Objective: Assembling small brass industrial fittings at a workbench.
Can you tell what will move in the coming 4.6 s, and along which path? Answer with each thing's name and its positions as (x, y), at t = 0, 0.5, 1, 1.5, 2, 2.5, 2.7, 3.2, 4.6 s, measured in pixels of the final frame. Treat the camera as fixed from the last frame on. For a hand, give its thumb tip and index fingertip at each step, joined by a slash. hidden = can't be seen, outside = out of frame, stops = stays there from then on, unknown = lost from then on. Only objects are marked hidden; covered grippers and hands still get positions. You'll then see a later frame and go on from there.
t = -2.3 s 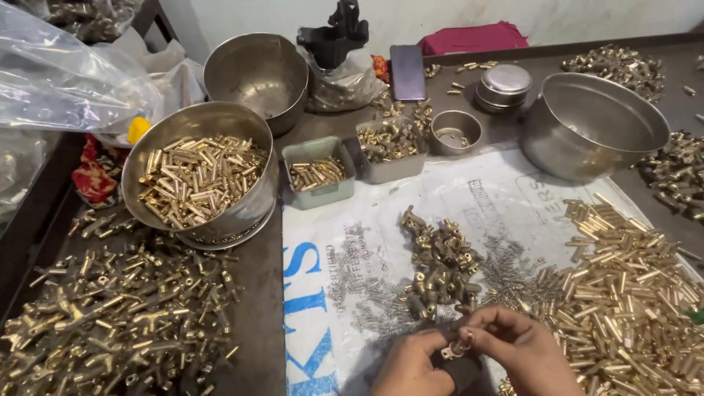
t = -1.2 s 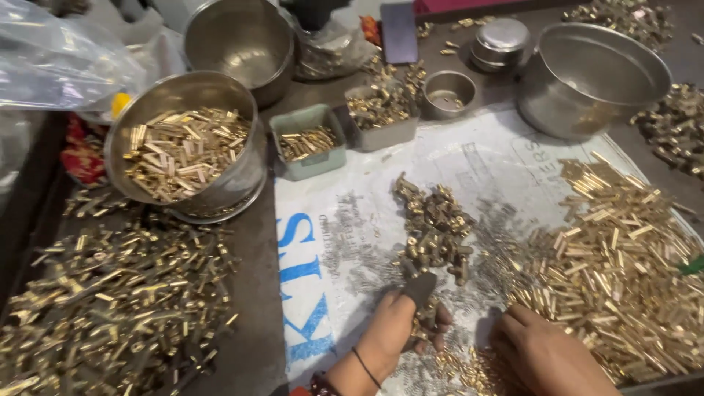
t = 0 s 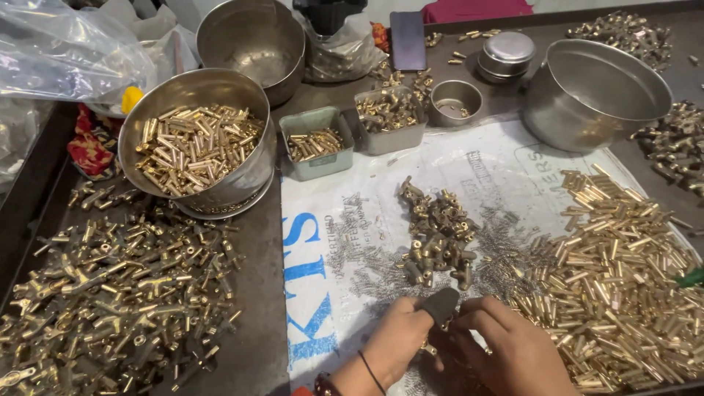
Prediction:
dark brass fitting body: (438, 335) (460, 343) (427, 305) (447, 323) (442, 306) (441, 313) (447, 309) (451, 331) (428, 333)
left hand: (437, 309)/(448, 314) (460, 318)/(468, 339) (438, 325)/(437, 295) (456, 341)/(463, 314) (447, 332)/(456, 306) (460, 323)/(460, 312) (453, 331)/(453, 310) (457, 349)/(461, 328) (431, 287)/(448, 326)
right hand: (459, 341)/(460, 323) (466, 275)/(472, 249) (488, 316)/(478, 295) (479, 326)/(472, 309) (558, 250)/(556, 239) (550, 239)/(555, 241) (524, 271)/(520, 263) (478, 312)/(469, 305) (500, 325)/(507, 314)

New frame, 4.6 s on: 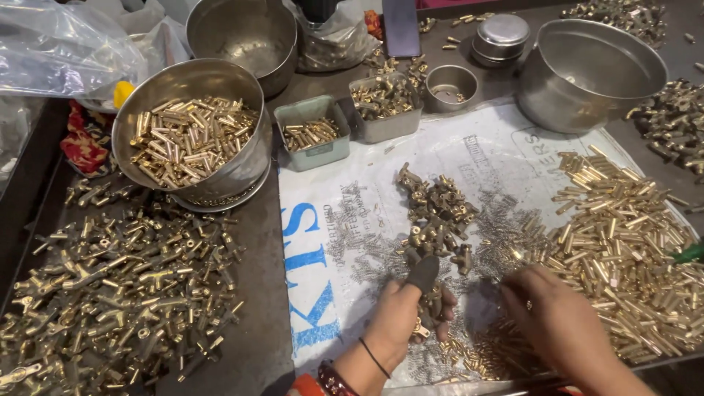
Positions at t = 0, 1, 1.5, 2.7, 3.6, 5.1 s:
dark brass fitting body: (428, 311) (439, 298) (445, 279) (451, 281) (449, 299) (453, 307)
left hand: (429, 266)/(447, 303) (448, 303)/(459, 304) (453, 293)/(453, 271) (458, 308)/(456, 277) (458, 319)/(461, 293) (474, 322)/(468, 301)
right hand: (499, 300)/(506, 290) (472, 252)/(469, 238) (485, 230)/(483, 216) (520, 243)/(514, 228) (562, 238)/(578, 229) (478, 295)/(478, 288)

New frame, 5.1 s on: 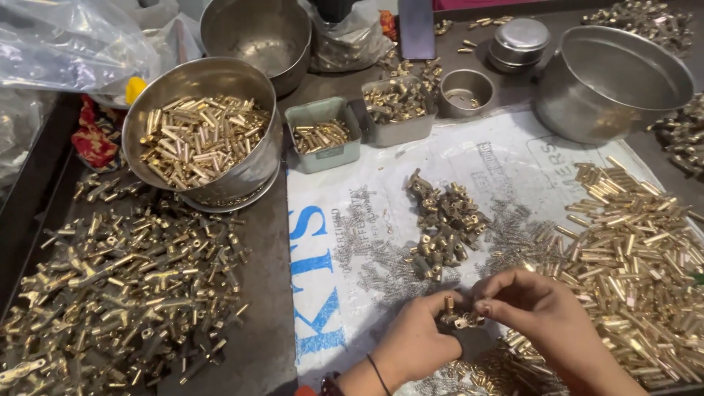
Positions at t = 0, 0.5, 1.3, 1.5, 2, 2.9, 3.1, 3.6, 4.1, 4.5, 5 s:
dark brass fitting body: (460, 319) (457, 320) (436, 316) (434, 316) (435, 326) hidden hidden hidden hidden hidden hidden
dark brass fitting body: hidden hidden hidden hidden hidden hidden hidden (414, 188) (384, 198) (426, 320) (474, 340)
left hand: (482, 336)/(476, 313) (469, 346)/(478, 328) (441, 286)/(454, 300) (439, 278)/(449, 302) (437, 279)/(453, 288) (142, 238)/(116, 223) (220, 242)/(204, 209) (402, 195)/(424, 170) (388, 217)/(391, 202) (420, 319)/(430, 283) (476, 368)/(483, 339)
right hand: (486, 308)/(486, 299) (480, 319)/(478, 311) (507, 337)/(493, 318) (502, 335)/(495, 312) (466, 318)/(468, 297) (536, 323)/(541, 312) (515, 329)/(523, 317) (482, 345)/(486, 335) (500, 334)/(494, 324) (501, 326)/(496, 307) (513, 324)/(504, 301)

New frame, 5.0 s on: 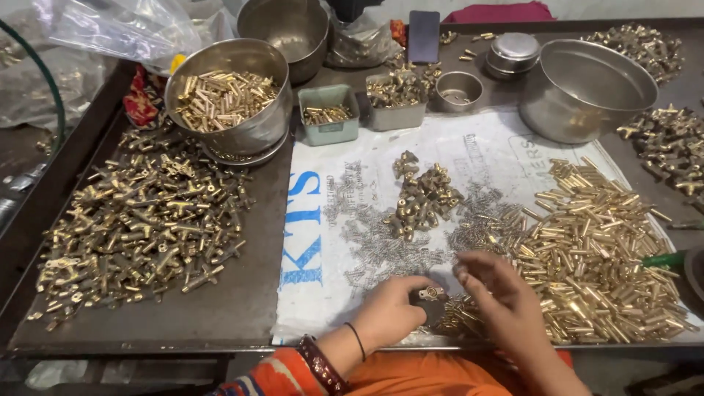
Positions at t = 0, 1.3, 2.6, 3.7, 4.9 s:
dark brass fitting body: (430, 295) (430, 263) (433, 287) (412, 278) (415, 276)
left hand: (427, 315)/(439, 296) (435, 281)/(447, 265) (440, 287)/(440, 296) (416, 250)/(423, 285) (411, 265)/(430, 274)
right hand: (464, 284)/(460, 265) (496, 232)/(491, 224) (452, 290)/(445, 276) (470, 273)/(481, 269) (431, 278)/(432, 265)

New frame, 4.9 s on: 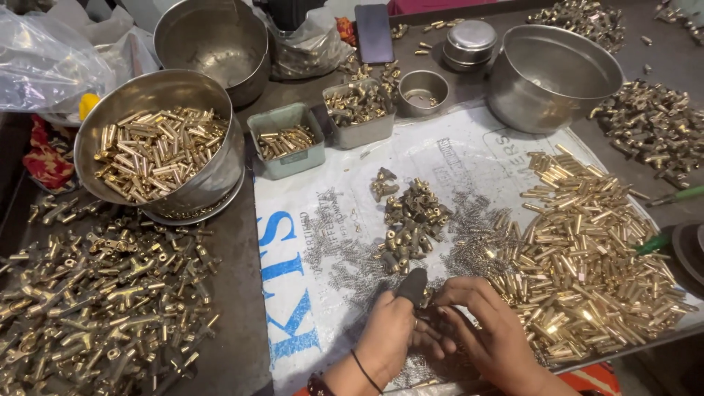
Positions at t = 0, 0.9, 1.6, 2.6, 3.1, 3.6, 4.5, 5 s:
dark brass fitting body: (427, 314) (425, 332) (419, 317) (466, 348) (420, 305) (434, 305) (430, 302) (443, 308)
left hand: (418, 299)/(440, 305) (431, 294)/(438, 306) (416, 286)/(433, 302) (468, 368)/(486, 354) (429, 326)/(439, 307) (439, 324)/(441, 300) (430, 325)/(440, 302) (441, 331)/(448, 315)
right hand: (446, 315)/(445, 301) (424, 248)/(425, 231) (440, 247)/(440, 232) (431, 265)/(428, 258) (438, 307)/(433, 295) (454, 310)/(449, 302) (477, 285)/(466, 276) (464, 290)/(453, 285)

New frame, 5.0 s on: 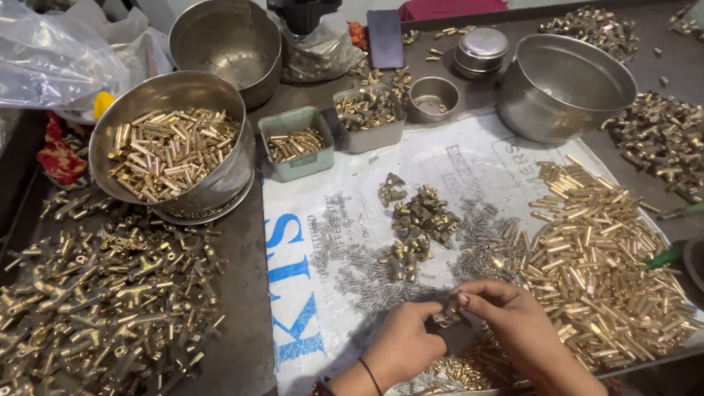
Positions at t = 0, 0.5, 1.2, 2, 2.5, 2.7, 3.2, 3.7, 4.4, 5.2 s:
dark brass fitting body: (445, 318) (445, 320) (432, 330) (423, 333) (427, 333) (428, 336) (438, 330) (415, 318) (451, 339) (435, 302)
left hand: (444, 342)/(451, 325) (440, 343)/(454, 327) (436, 305)/(447, 329) (428, 298)/(445, 313) (424, 311)/(437, 316) (426, 314)/(439, 321) (437, 305)/(446, 318) (415, 294)/(428, 283) (461, 355)/(466, 332) (445, 319)/(454, 303)
right hand: (467, 300)/(456, 295) (460, 311)/(453, 307) (492, 324)/(485, 303) (468, 328)/(464, 311) (448, 333)/(452, 320) (447, 336)/(448, 322) (438, 253)/(439, 235) (473, 276)/(463, 256) (434, 280)/(432, 267) (543, 259)/(540, 252)

